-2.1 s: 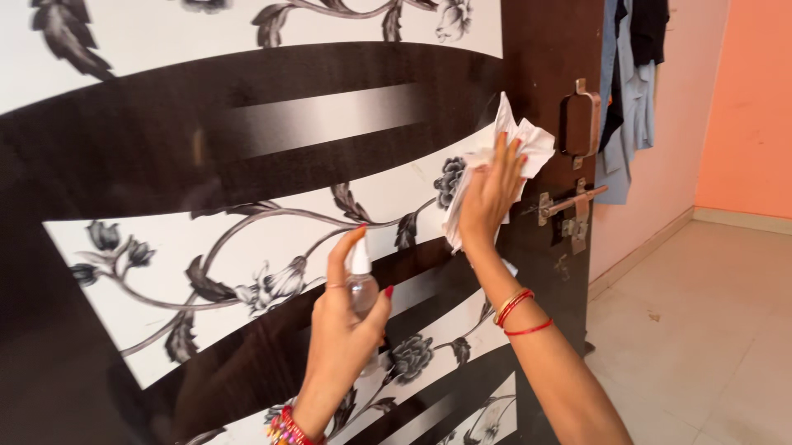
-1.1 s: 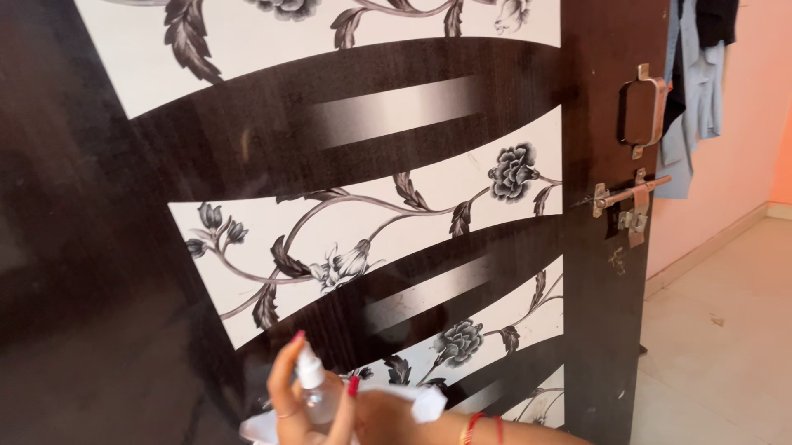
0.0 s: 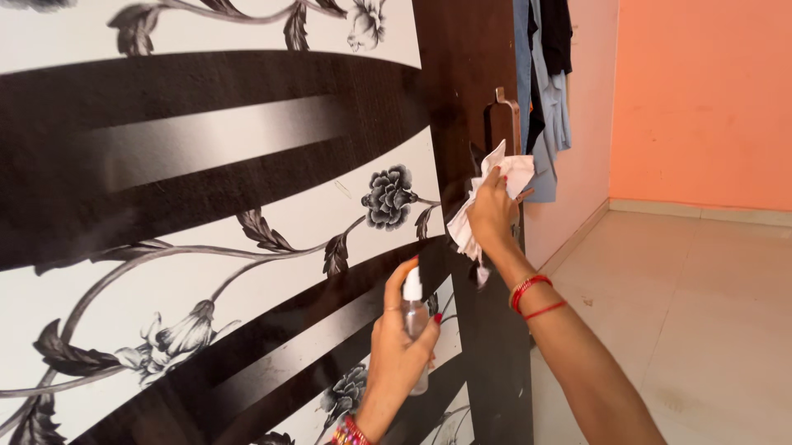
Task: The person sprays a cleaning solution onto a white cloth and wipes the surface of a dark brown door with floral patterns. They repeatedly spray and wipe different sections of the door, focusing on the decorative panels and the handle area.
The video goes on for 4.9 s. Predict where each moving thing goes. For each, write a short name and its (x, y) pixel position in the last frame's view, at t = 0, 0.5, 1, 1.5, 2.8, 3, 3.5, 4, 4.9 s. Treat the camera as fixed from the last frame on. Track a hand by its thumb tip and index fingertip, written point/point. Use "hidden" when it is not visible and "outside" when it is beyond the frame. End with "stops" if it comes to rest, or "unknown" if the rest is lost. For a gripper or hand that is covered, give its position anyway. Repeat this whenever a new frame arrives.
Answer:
white cloth: (490, 195) (487, 191) (489, 209) (516, 236) (542, 271) (541, 268) (514, 270) (492, 252) (498, 286)
small clear spray bottle: (416, 324) (411, 330) (445, 288) (468, 272) (470, 272) (469, 271) (467, 269) (466, 271) (458, 331)
left hand: (431, 325)/(408, 261) (427, 329)/(408, 269) (458, 290)/(441, 236) (478, 275)/(472, 223) (480, 277)/(473, 226) (479, 277)/(473, 226) (476, 277)/(469, 225) (475, 275)/(468, 224) (469, 333)/(457, 271)
right hand: (479, 202)/(499, 169) (484, 186)/(502, 164) (502, 244)/(482, 226) (518, 261)/(506, 221) (536, 254)/(527, 236) (545, 251)/(539, 230) (503, 279)/(516, 255) (482, 263)/(498, 235) (481, 295)/(502, 267)

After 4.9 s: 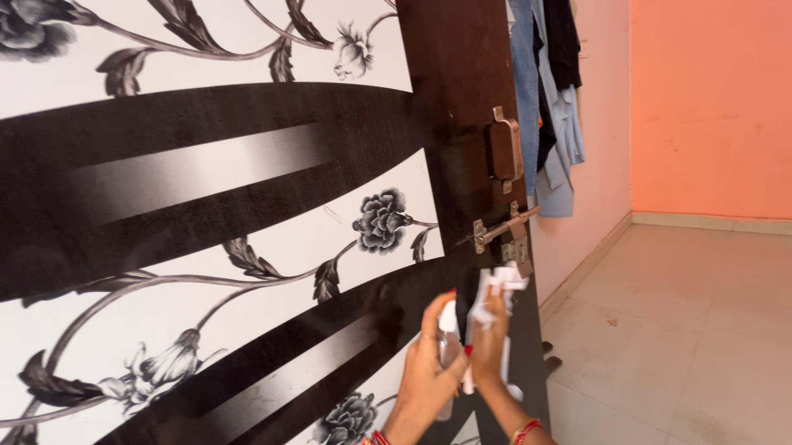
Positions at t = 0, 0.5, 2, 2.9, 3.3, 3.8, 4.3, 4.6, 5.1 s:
white cloth: (495, 303) (498, 327) (335, 290) outside outside (349, 413) (163, 362) outside outside
small clear spray bottle: (448, 352) (415, 398) outside outside outside outside outside outside outside
left hand: (459, 354)/(447, 291) (429, 402)/(412, 335) outside outside outside outside outside outside outside
right hand: (478, 312)/(498, 284) (481, 327)/(501, 301) (311, 316)/(334, 264) outside outside outside/(344, 403) (143, 438)/(117, 391) outside outside

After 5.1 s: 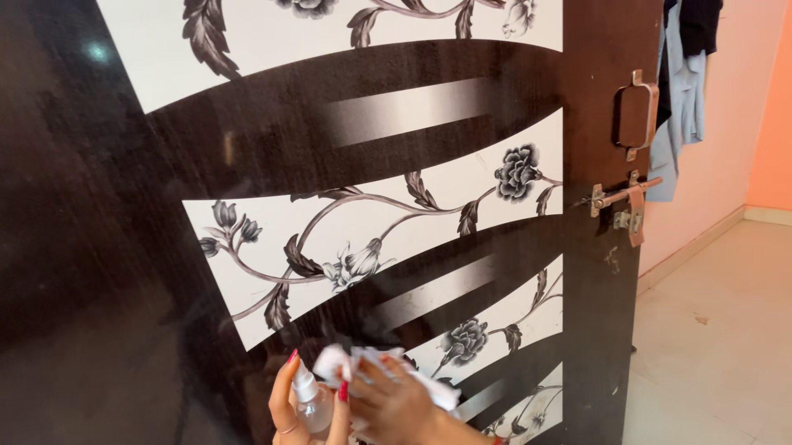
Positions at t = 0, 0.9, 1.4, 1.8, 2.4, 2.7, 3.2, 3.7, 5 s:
white cloth: (377, 373) (504, 296) (570, 251) (527, 257) (579, 243) (621, 269) (630, 288) (561, 262) (534, 303)
small clear spray bottle: (316, 410) (478, 369) (511, 331) (526, 300) (569, 274) (599, 287) (599, 301) (566, 305) (509, 357)
left hand: (343, 393)/(289, 364) (495, 357)/(472, 326) (523, 329)/(505, 287) (536, 296)/(520, 254) (578, 272)/(572, 233) (603, 283)/(601, 245) (601, 299)/(603, 263) (576, 303)/(569, 269) (517, 350)/(502, 319)
right hand: (351, 411)/(338, 375) (487, 318)/(493, 286) (553, 260)/(566, 232) (519, 277)/(526, 249) (546, 274)/(574, 246) (595, 276)/(615, 259) (623, 289)/(628, 282) (544, 308)/(561, 292) (527, 328)/(538, 301)

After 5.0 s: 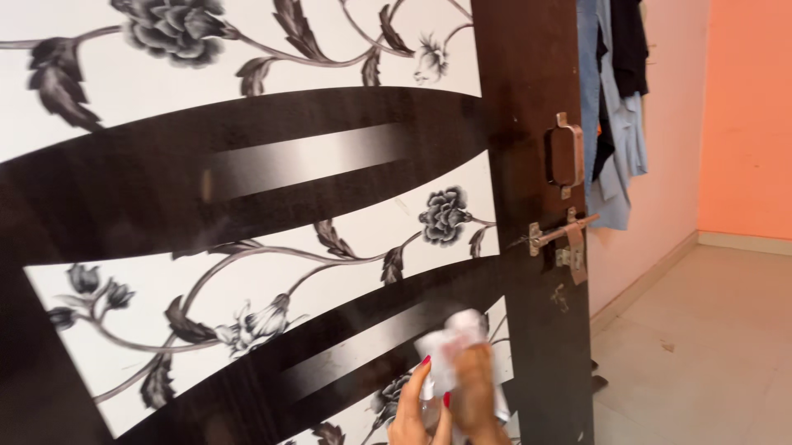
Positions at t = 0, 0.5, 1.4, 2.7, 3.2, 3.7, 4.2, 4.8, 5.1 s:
white cloth: (458, 346) (430, 342) (291, 429) outside outside (399, 402) outside outside outside
small clear spray bottle: (431, 413) (392, 430) outside outside outside outside outside outside outside
left hand: (441, 403)/(422, 370) (415, 419)/(382, 374) outside outside outside outside outside outside outside
right hand: (453, 375)/(461, 344) (432, 372)/(449, 342) outside/(274, 439) outside outside outside/(365, 413) outside outside outside

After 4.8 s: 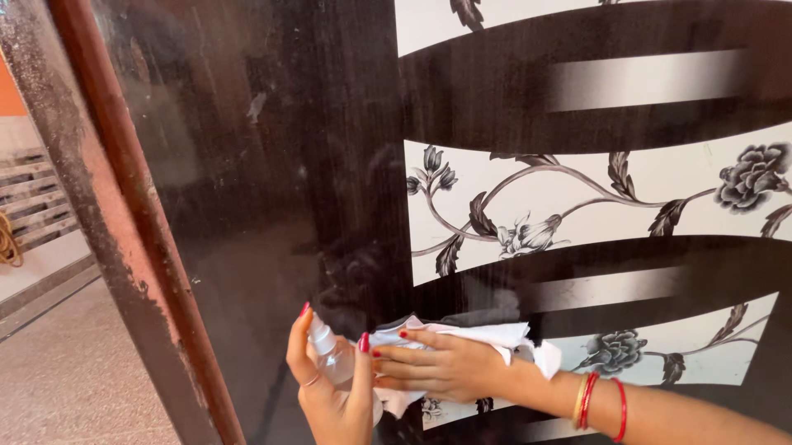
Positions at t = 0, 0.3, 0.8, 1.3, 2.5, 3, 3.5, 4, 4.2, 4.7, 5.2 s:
white cloth: (445, 349) (334, 192) (341, 373) (470, 285) (789, 193) outside (496, 175) (444, 258) (547, 199) outside outside
small clear spray bottle: (337, 363) (327, 367) (274, 388) (395, 361) (638, 299) (736, 267) (474, 279) (469, 327) (539, 316) (710, 269) (721, 265)
left hand: (364, 348)/(303, 312) (350, 343)/(282, 318) (302, 357)/(218, 338) (423, 349)/(373, 316) (659, 296)/(655, 241) (748, 266)/(757, 192) (498, 263)/(448, 217) (495, 319)/(448, 279) (562, 310)/(532, 260) (733, 268)/(729, 203) (747, 267)/(745, 205)
right hand: (414, 377)/(366, 367) (326, 252)/(295, 204) (311, 413)/(270, 398) (465, 311)/(447, 276) (740, 204)/(775, 156) outside (469, 222)/(471, 166) (445, 279)/(420, 254) (518, 244)/(515, 191) outside outside

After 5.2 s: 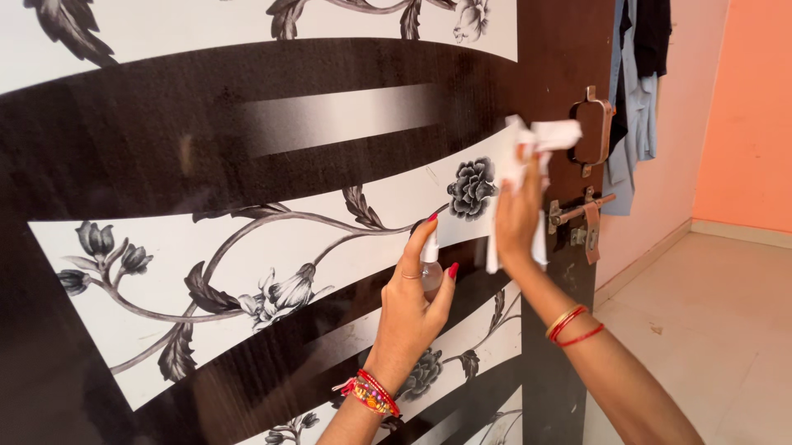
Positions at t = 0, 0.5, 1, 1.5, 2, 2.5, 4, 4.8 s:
white cloth: (522, 173) (528, 167) (566, 154) (538, 194) (316, 279) outside (550, 288) (353, 311)
small clear spray bottle: (429, 278) (480, 268) (535, 206) (491, 254) (257, 346) outside (481, 368) (322, 414)
left hand: (449, 273)/(428, 219) (491, 267)/(485, 209) (541, 214)/(541, 157) (498, 261)/(500, 201) (289, 328)/(239, 248) outside (489, 364)/(475, 325) (352, 397)/(295, 366)
right hand: (507, 181)/(532, 149) (523, 159)/(538, 134) (576, 131)/(590, 120) (526, 188)/(550, 167) (296, 345)/(279, 296) outside (550, 281)/(562, 265) (321, 377)/(320, 323)

